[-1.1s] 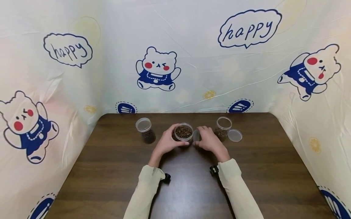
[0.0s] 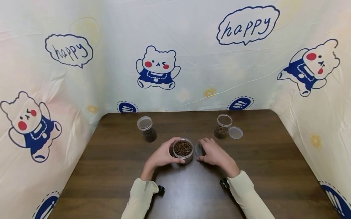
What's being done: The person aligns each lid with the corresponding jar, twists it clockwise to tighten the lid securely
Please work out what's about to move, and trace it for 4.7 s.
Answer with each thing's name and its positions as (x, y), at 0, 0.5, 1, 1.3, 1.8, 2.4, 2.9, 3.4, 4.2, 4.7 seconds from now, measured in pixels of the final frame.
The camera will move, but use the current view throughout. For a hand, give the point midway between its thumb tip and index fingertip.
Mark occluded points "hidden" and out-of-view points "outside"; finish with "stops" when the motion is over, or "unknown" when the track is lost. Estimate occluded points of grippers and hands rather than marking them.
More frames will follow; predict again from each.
wide clear plastic lid: (199, 150) (200, 151) (203, 151) (203, 151) (202, 145) (200, 146) (204, 143) (205, 147) (196, 143) (186, 146)
right hand: (193, 150) (194, 152) (199, 153) (199, 153) (199, 145) (195, 145) (198, 143) (197, 147) (188, 143) (178, 146)

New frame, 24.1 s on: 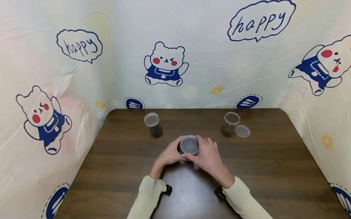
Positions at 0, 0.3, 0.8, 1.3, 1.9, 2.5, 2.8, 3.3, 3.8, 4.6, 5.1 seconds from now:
wide clear jar of coffee beans: (190, 150) (190, 149) (190, 149) (191, 148) (195, 136) (195, 130) stops
wide clear plastic lid: (190, 145) (190, 146) (190, 145) (191, 144) (196, 131) (197, 125) stops
left hand: (186, 148) (186, 147) (186, 148) (187, 146) (191, 134) (191, 126) (191, 126) (190, 126) (190, 126) (210, 116) (221, 114)
right hand: (185, 145) (185, 144) (184, 144) (188, 145) (193, 134) (193, 126) (193, 126) (195, 125) (199, 125) (227, 121) (237, 124)

